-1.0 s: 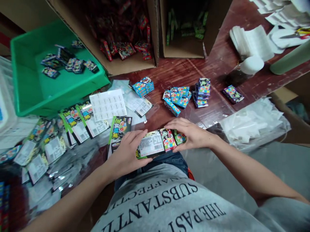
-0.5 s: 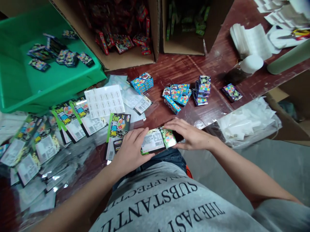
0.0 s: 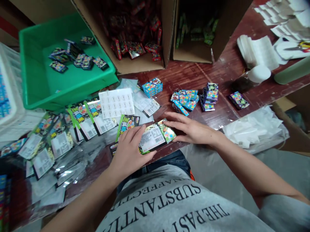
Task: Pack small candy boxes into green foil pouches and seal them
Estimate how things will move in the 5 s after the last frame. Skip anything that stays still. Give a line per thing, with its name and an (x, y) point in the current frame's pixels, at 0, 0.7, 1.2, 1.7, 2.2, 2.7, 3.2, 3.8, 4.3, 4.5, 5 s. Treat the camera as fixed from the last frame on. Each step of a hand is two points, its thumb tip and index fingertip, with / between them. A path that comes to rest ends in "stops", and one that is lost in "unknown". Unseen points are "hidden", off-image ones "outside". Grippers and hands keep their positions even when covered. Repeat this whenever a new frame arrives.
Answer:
green and black foil pouch: (148, 140) (131, 149) (129, 146) (121, 148) (112, 150) (101, 151) (105, 142) (107, 133) (111, 133) stops
green candy boxes: (168, 131) (140, 101) (137, 109) hidden hidden hidden hidden hidden hidden hidden hidden
white sticker sheet: (117, 103) (117, 103) (117, 103) (117, 103) (117, 103) (117, 103) (117, 103) (119, 110) (121, 109) (121, 109) (126, 111)
left hand: (152, 149)/(148, 127) (134, 131)/(133, 120) (133, 132)/(126, 121) (122, 138)/(116, 124) (109, 134)/(112, 131) (106, 128)/(107, 129) (106, 127)/(108, 128) (110, 122)/(110, 114) (113, 122)/(110, 111) stops
right hand: (173, 140)/(162, 125) (144, 106)/(141, 87) (138, 110)/(137, 105) (136, 131)/(141, 121) (126, 131)/(126, 124) (114, 124)/(120, 124) (107, 113)/(105, 111) (100, 101)/(105, 104) (103, 101)/(102, 97) (102, 100)/(104, 101) (105, 101)/(105, 98)

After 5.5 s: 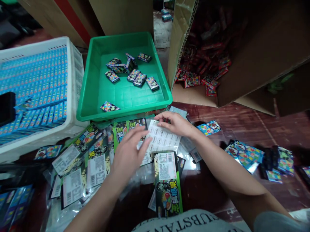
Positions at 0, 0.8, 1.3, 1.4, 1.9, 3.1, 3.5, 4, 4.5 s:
green and black foil pouch: (168, 182) (168, 182) (174, 199) (176, 206) (185, 231) (178, 227) outside outside outside
left hand: (151, 139)/(151, 132) (150, 123)/(150, 127) (167, 161)/(165, 154) (171, 163)/(167, 154) (172, 181)/(174, 176) (170, 182)/(171, 175) (171, 184)/(171, 176) (176, 189)/(176, 179) (176, 189)/(175, 179)
right hand: (158, 125)/(154, 121) (160, 128)/(160, 100) (196, 162)/(194, 123) (198, 165)/(199, 123) (186, 185)/(195, 138) (176, 179)/(169, 143) (185, 195)/(205, 170) (184, 191)/(179, 144) (185, 187)/(190, 175)

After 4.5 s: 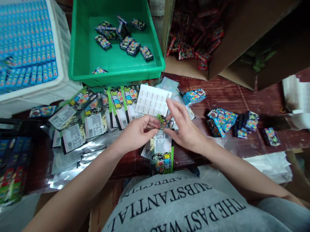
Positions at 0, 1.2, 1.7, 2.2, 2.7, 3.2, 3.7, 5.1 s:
green and black foil pouch: (161, 152) (194, 171) (195, 178) (195, 182) (200, 189) (185, 183) (112, 198) hidden
left hand: (160, 131)/(160, 126) (169, 144)/(163, 133) (167, 141)/(165, 141) (173, 141)/(170, 140) (172, 150)/(172, 143) (173, 147)/(175, 146) (142, 168)/(131, 139) (89, 112)/(69, 101)
right hand: (168, 129)/(169, 102) (184, 140)/(211, 114) (187, 142)/(208, 122) (187, 143)/(208, 112) (198, 151)/(220, 115) (179, 147)/(167, 122) (149, 144)/(141, 120) (99, 125)/(88, 119)

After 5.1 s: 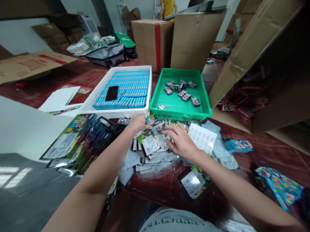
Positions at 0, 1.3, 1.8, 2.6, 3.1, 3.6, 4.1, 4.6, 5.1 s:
green and black foil pouch: hidden (227, 175) (233, 186) (238, 181) (238, 181) (239, 185) (248, 197) (247, 199) (251, 201)
blue candy boxes: hidden hidden hidden (243, 142) (251, 199) outside (274, 216) (275, 220) (278, 220)
purple candy boxes: hidden hidden hidden outside (272, 214) outside (288, 227) outside outside
left hand: (152, 128)/(144, 118) (221, 165)/(212, 159) (215, 169)/(212, 163) (239, 145)/(253, 142) (246, 215)/(269, 185) (216, 184)/(240, 192) (228, 201)/(244, 184) (228, 202)/(246, 186) (232, 207)/(253, 189)
right hand: (166, 140)/(162, 134) (235, 170)/(237, 157) (264, 185)/(257, 176) outside (256, 225)/(273, 191) outside/(285, 219) outside/(286, 203) outside/(292, 220) outside/(292, 218)

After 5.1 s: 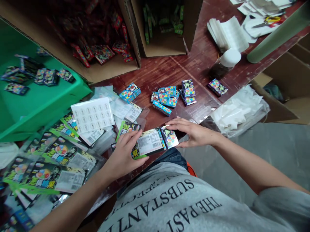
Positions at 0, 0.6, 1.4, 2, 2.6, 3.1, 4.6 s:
green and black foil pouch: (144, 144) (141, 142) (136, 145) (132, 146) (132, 146) (132, 146) (139, 144)
purple candy boxes: (170, 137) (158, 134) hidden hidden hidden hidden hidden
red candy boxes: hidden hidden (109, 49) (143, 91) (175, 130) (176, 130) hidden
green candy boxes: hidden hidden hidden (190, 122) (185, 120) (185, 128) (154, 131)
left hand: (145, 155)/(144, 132) (146, 157)/(143, 132) (107, 59)/(109, 48) (175, 137)/(181, 131) (178, 135)/(172, 119) (181, 143)/(173, 117) (149, 153)/(134, 131)
right hand: (178, 149)/(166, 130) (166, 154)/(163, 119) unknown

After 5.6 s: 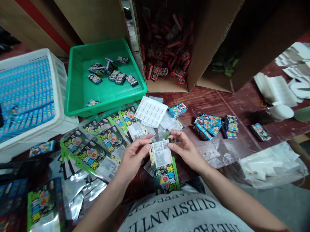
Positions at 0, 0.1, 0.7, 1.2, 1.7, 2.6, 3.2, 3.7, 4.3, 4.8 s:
white sticker sheet: (151, 111) (151, 111) (151, 111) (151, 111) (150, 114) (148, 112) (147, 109) (144, 105) stops
green and black foil pouch: (164, 166) (163, 163) (161, 153) (159, 147) (158, 143) (158, 143) (158, 143) (161, 155) (167, 162) (163, 171)
left hand: (151, 145)/(151, 144) (151, 143)/(151, 142) (156, 137)/(155, 137) (154, 139)/(154, 139) (148, 108)/(149, 98) (139, 100)/(137, 104) (145, 107)/(138, 103) (157, 139)/(159, 139) (163, 145)/(164, 143) (159, 149)/(156, 139)
right hand: (169, 146)/(172, 137) (169, 142)/(174, 135) (165, 139)/(164, 137) (165, 137)/(164, 136) (156, 109)/(156, 101) (162, 95)/(161, 97) (163, 95)/(163, 80) (168, 128)/(165, 111) (170, 142)/(164, 118) (174, 148)/(175, 121)

